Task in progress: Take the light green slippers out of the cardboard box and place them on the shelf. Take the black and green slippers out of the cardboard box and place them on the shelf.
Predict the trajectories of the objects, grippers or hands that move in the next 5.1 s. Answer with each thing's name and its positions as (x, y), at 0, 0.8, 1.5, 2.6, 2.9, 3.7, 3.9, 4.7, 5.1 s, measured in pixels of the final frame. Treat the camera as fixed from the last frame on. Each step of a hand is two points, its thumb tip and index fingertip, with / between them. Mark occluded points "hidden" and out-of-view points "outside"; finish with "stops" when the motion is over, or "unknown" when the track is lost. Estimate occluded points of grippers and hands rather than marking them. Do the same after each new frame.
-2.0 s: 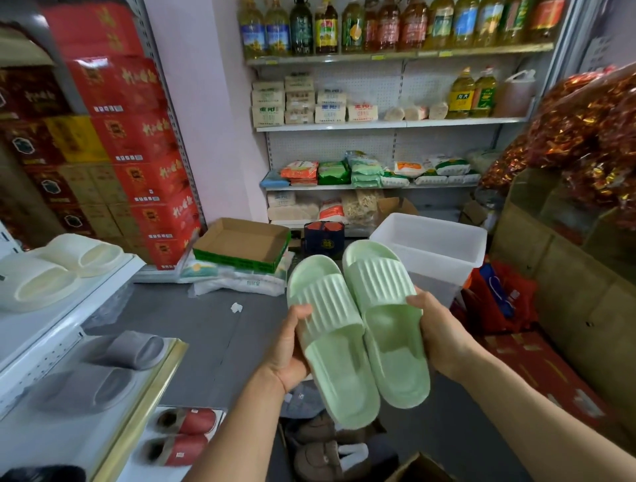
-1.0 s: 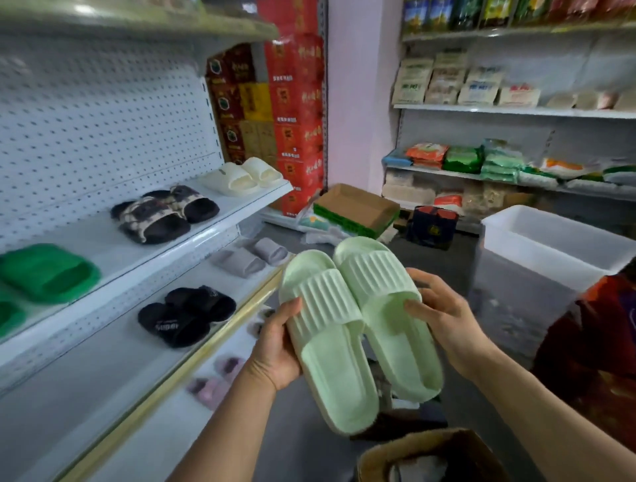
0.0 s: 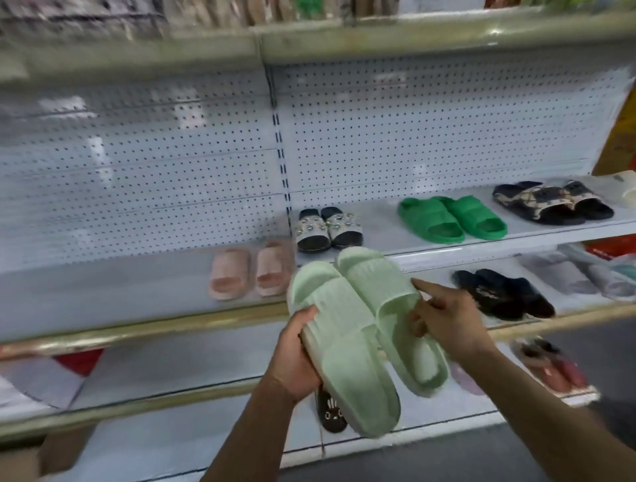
light green slipper: (393, 318) (188, 250) (109, 259) (65, 290) (65, 290) (111, 288) (108, 287) (118, 287) hidden
light green slipper: (342, 345) (139, 303) (44, 296) (84, 251) (81, 249) (133, 268) (133, 271) (146, 278) hidden
left hand: (321, 311)/(346, 309) (135, 288)/(164, 286) (36, 277)/(58, 280) (93, 243)/(101, 246) (106, 243)/(117, 248) (118, 299)/(135, 273) (125, 292)/(139, 270) (257, 264)/(258, 261) (400, 297)/(403, 303)
right hand: (419, 308)/(402, 282) (218, 249)/(224, 237) (133, 252)/(125, 244) (164, 246)/(166, 245) (159, 237)/(157, 240) (157, 280)/(175, 277) (164, 276)/(185, 274) (294, 287)/(290, 289) (474, 350)/(466, 345)

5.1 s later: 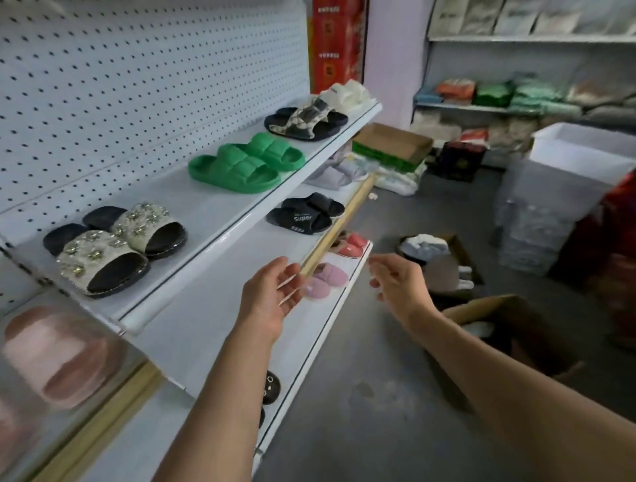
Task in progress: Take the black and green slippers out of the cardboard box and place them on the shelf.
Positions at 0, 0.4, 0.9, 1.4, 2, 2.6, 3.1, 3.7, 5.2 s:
black and green slipper: hidden hidden (502, 344) (502, 344) (502, 344) (506, 340) (487, 333) (461, 333) (515, 281)
black and green slipper: hidden hidden (472, 361) (472, 361) (472, 361) (472, 361) (472, 361) (476, 362) (547, 268)
left hand: (290, 261)/(294, 265) (387, 229)/(387, 231) (476, 218)/(479, 221) (518, 260)/(520, 264) (480, 323)/(482, 325) (476, 333)/(477, 336) (495, 321)/(483, 328) (473, 329)/(461, 328) (515, 270)/(502, 277)
right hand: (374, 262)/(365, 263) (452, 237)/(444, 236) (562, 245)/(552, 242) (581, 284)/(572, 283) (499, 343)/(507, 348) (510, 348)/(511, 348) (495, 347)/(491, 340) (462, 363)/(469, 362) (532, 272)/(533, 277)

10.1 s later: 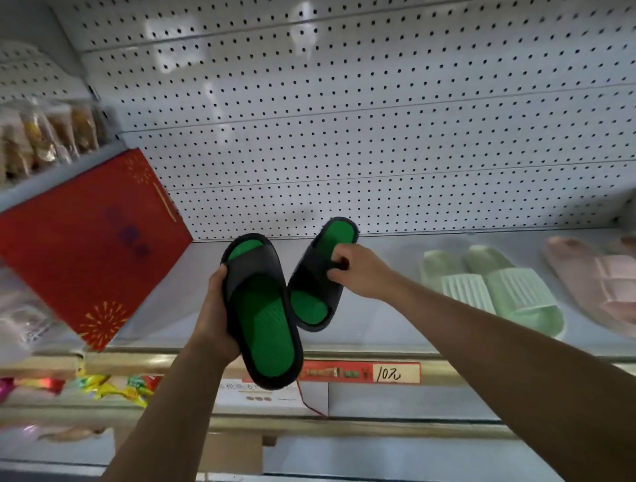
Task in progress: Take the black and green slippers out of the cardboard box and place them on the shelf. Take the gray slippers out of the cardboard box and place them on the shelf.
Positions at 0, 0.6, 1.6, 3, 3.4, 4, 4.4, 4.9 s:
black and green slipper: (261, 309) (286, 278) (372, 262) (451, 325) hidden hidden hidden hidden
black and green slipper: (323, 273) (309, 292) (309, 292) (309, 292) hidden hidden hidden hidden
left hand: (227, 265)/(263, 274) (254, 245)/(288, 251) (354, 286)/(347, 291) outside outside unknown
right hand: (330, 271)/(338, 269) (326, 270)/(322, 291) (383, 303)/(377, 298) outside unknown

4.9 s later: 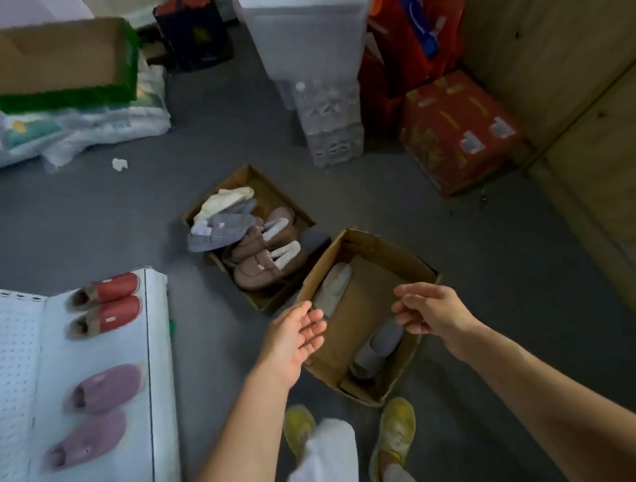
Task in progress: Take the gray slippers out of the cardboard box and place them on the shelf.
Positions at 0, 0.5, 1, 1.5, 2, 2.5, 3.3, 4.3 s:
gray slipper: (331, 290) (331, 290) (331, 290) (347, 303) (343, 314) (332, 321) (325, 238) hidden
gray slipper: (378, 348) (378, 348) (378, 348) (378, 348) (378, 348) (377, 330) (377, 224) (350, 12)
left hand: (307, 307)/(316, 307) (316, 306)/(321, 308) (315, 313)/(313, 315) (340, 320)/(331, 315) (342, 319)/(338, 312) (333, 327)/(326, 316) (336, 237)/(310, 225) (337, 3)/outside
right hand: (407, 295)/(396, 294) (372, 321)/(368, 323) (337, 306)/(336, 287) (349, 305)/(352, 311) (359, 310)/(357, 311) (370, 336)/(370, 338) (399, 203)/(390, 208) outside/(395, 67)

